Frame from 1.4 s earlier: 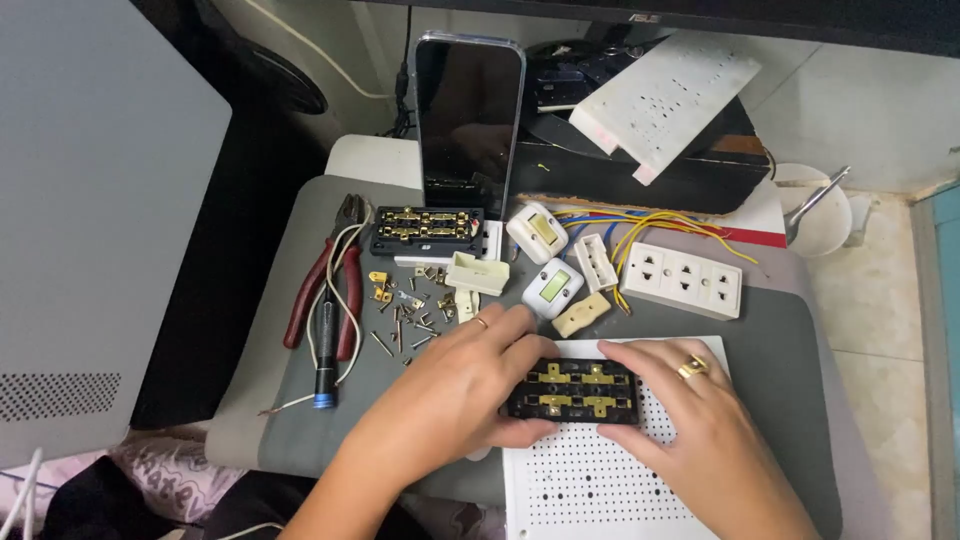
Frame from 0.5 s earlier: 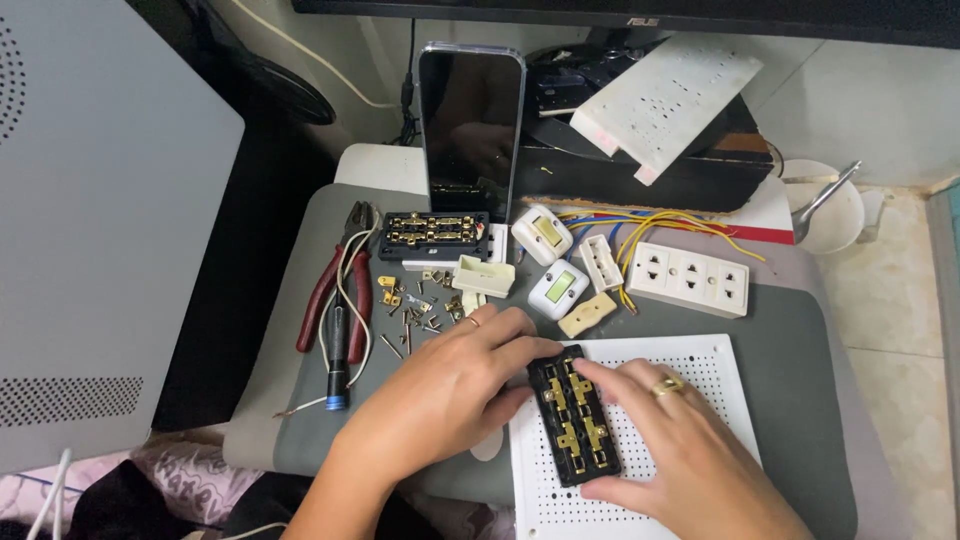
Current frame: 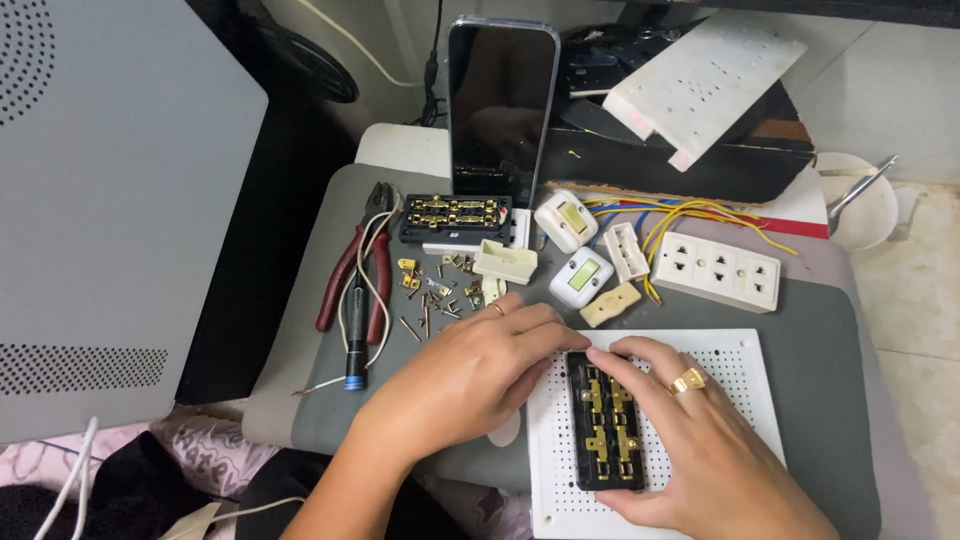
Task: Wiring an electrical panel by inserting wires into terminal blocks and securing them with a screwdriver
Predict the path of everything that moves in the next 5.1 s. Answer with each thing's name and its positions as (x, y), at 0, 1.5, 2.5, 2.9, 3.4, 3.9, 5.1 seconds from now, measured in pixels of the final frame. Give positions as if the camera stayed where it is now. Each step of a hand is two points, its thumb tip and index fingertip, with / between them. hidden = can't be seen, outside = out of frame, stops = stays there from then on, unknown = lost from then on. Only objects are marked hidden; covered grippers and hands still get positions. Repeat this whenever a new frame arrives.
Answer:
short yellow wire: (682, 212) (682, 212) (706, 209) (721, 240) (618, 346) (581, 332) (622, 385)
left hand: (549, 361)/(582, 348) (619, 282)/(600, 282) (635, 235)/(641, 242) (663, 276)/(641, 276) (555, 361)/(547, 370) (508, 353)/(508, 353) (606, 388)/(572, 390)
right hand: (599, 500)/(594, 354) (723, 340)/(714, 335) (723, 344)/(716, 335) (748, 343)/(848, 268) (676, 365)/(671, 325) (663, 388)/(658, 350) (657, 383)/(662, 398)

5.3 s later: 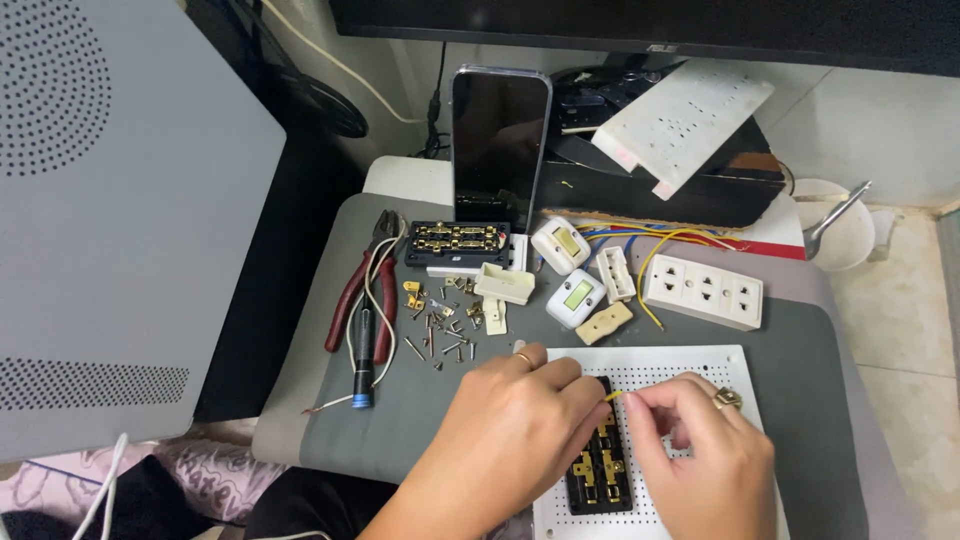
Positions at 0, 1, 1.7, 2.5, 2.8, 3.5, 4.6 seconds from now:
short yellow wire: (612, 396) (577, 407) (573, 403) (570, 417) (570, 428) (576, 446) (546, 510)
left hand: (604, 400)/(571, 413) (563, 404)/(560, 405) (563, 395)/(554, 401) (551, 411)/(533, 421) (531, 434)/(535, 444) (582, 473)/(557, 472) (564, 450)/(554, 453)
right hand: (638, 396)/(642, 412) (592, 520)/(591, 378) (594, 450)/(600, 422) (616, 470)/(593, 441) (599, 511)/(591, 442) (595, 500)/(594, 444) (601, 498)/(598, 440)

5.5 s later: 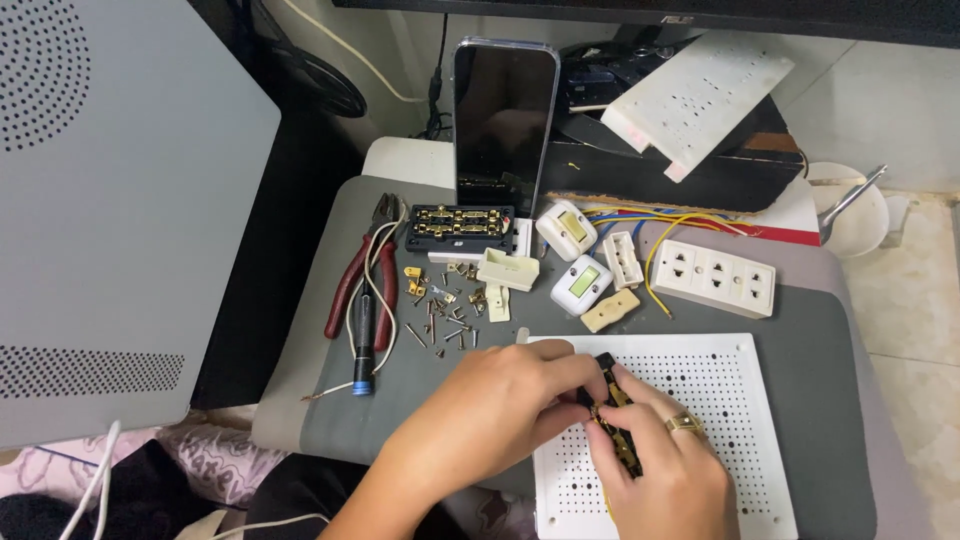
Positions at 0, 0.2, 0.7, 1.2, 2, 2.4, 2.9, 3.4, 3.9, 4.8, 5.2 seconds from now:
black socket block with brass terminals: (615, 413) (617, 407) (616, 406) (619, 407) (623, 404) (621, 404) (638, 426) (641, 432) (643, 434) (613, 413) (587, 436)
short yellow wire: (611, 501) (625, 501) (630, 490) (635, 494) (637, 503) (636, 507) (641, 512) (646, 521) outside (637, 511) (651, 524)
black screwdriver with blue cap: (363, 334) (363, 334) (362, 331) (327, 323) (573, 418) (582, 410) (598, 402) (613, 394) (628, 387) (509, 299) (456, 258)
left hand: (581, 412)/(588, 401) (565, 402)/(571, 386) (375, 339)/(345, 334) (330, 346)/(309, 319) (617, 438)/(589, 395) (626, 423)/(601, 382) (640, 431)/(633, 403) (632, 424)/(665, 406) (633, 422)/(669, 405) (521, 325)/(481, 243) (468, 282)/(437, 208)
right hand: (597, 412)/(606, 417) (601, 414)/(616, 435) (604, 419)/(615, 435) (602, 424)/(613, 428) (597, 423)/(609, 417) (602, 419)/(607, 416) (610, 424)/(600, 388) (606, 424)/(609, 383) (609, 430)/(599, 377) (602, 461)/(644, 382) (598, 476)/(599, 407)

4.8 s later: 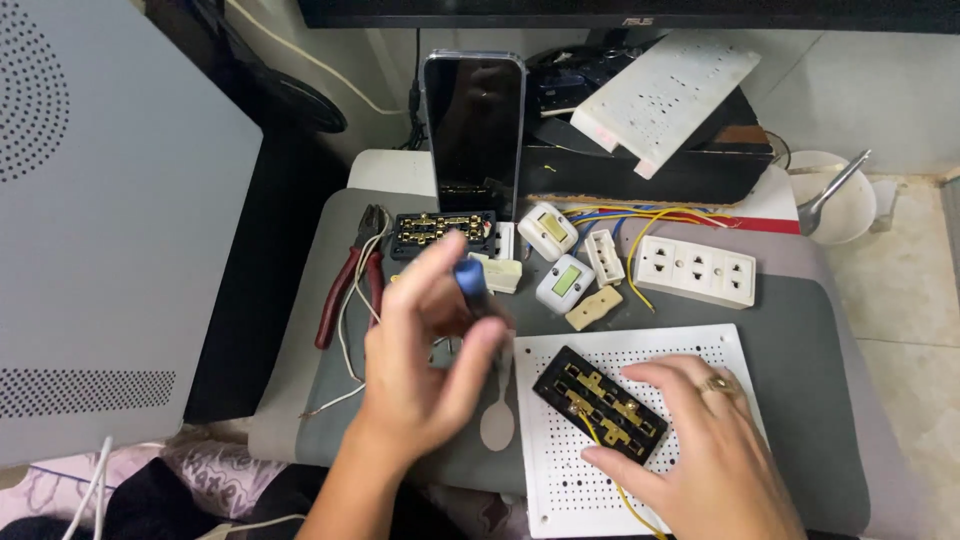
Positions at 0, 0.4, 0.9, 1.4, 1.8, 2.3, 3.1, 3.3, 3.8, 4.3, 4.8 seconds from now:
black socket block with brass terminals: (602, 407) (578, 431) (574, 428) (638, 365) (683, 328) (688, 321) (701, 341) (720, 334) (691, 341) (652, 354) (645, 356)
short yellow wire: (627, 503) (643, 515) (616, 502) (634, 465) (670, 451) (650, 438) (657, 445) (657, 445) (539, 310) (514, 298) (498, 305)
black screwdriver with blue cap: (480, 297) (429, 260) (494, 293) (529, 341) (642, 420) (641, 441) (606, 396) (616, 425) (546, 361) (564, 344) (564, 331)
left hand: (496, 322)/(451, 244) (444, 282)/(408, 213) (473, 329)/(522, 327) (568, 418)/(519, 408) (669, 483)/(664, 480) (657, 480)/(635, 493) (621, 516)/(630, 449) (607, 513)/(618, 483) (573, 420)/(563, 416) (598, 398)/(592, 396) (593, 375)/(588, 370)
right hand: (593, 455)/(630, 375) (591, 470)/(589, 402) (598, 469)/(583, 391) (648, 394)/(679, 346) (683, 367)/(744, 327) (691, 372)/(732, 324) (712, 378)/(747, 365) (708, 379)/(762, 370) (696, 371)/(732, 360) (656, 386)/(690, 361) (644, 388)/(679, 363)

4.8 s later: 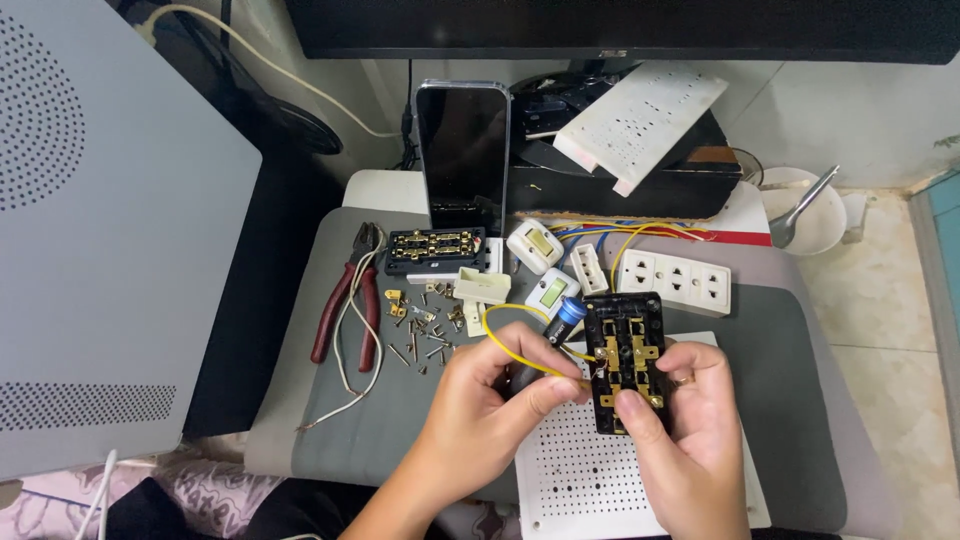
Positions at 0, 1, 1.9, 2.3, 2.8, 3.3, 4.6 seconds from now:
black socket block with brass terminals: (627, 363) (648, 371) (650, 376) (625, 384) (619, 396) (617, 403) (693, 408)
short yellow wire: (487, 316) (526, 329) (682, 391) (643, 400) (583, 420) (683, 356) (591, 403)
black screwdriver with blue cap: (549, 339) (567, 335) (537, 347) (534, 360) (515, 356) (528, 361) (547, 335)
left hand: (576, 380)/(572, 376) (601, 388)/(606, 359) (620, 397)/(615, 373) (618, 400)/(606, 380) (602, 392)/(589, 372) (594, 396)/(577, 383) (590, 428)/(599, 349)
right hand: (627, 394)/(659, 369) (679, 379)/(665, 359) (659, 367)/(584, 314) (635, 372)/(560, 325) (646, 386)/(560, 332) (634, 388)/(557, 338) (744, 414)/(710, 353)

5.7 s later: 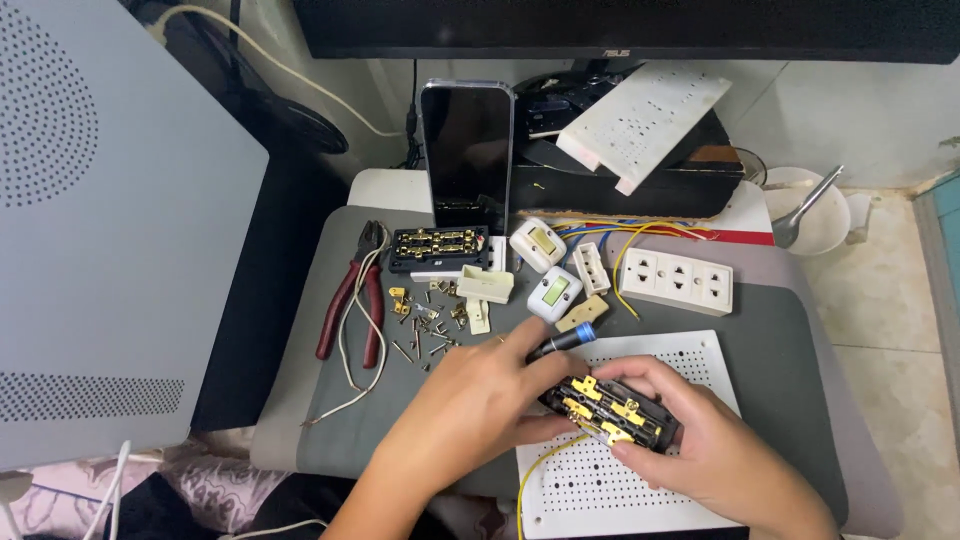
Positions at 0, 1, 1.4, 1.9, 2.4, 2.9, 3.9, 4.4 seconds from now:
black socket block with brass terminals: (607, 411) (617, 377) (630, 366) (622, 362) (610, 387) (622, 379) (610, 383) (596, 375)
short yellow wire: (533, 467) (561, 415) (608, 407) (568, 384) (546, 386) (607, 379) (588, 424) (599, 402)
black screwdriver with blue cap: (554, 345) (542, 341) (537, 339) (537, 362) (540, 369) (550, 372) (554, 372) (543, 373)
left hand: (570, 420)/(575, 369) (576, 462)/(573, 326) (605, 428)/(542, 302) (557, 389)/(547, 381) (573, 373)/(547, 387) (605, 393)/(594, 377) (593, 378)/(578, 389) (589, 366)/(558, 381)
right hand: (611, 448)/(594, 379) (636, 413)/(620, 363) (672, 379)/(625, 344) (641, 369)/(616, 372) (591, 387)/(613, 395) (622, 387)/(637, 372) (612, 395)/(619, 357) (619, 402)/(601, 330)

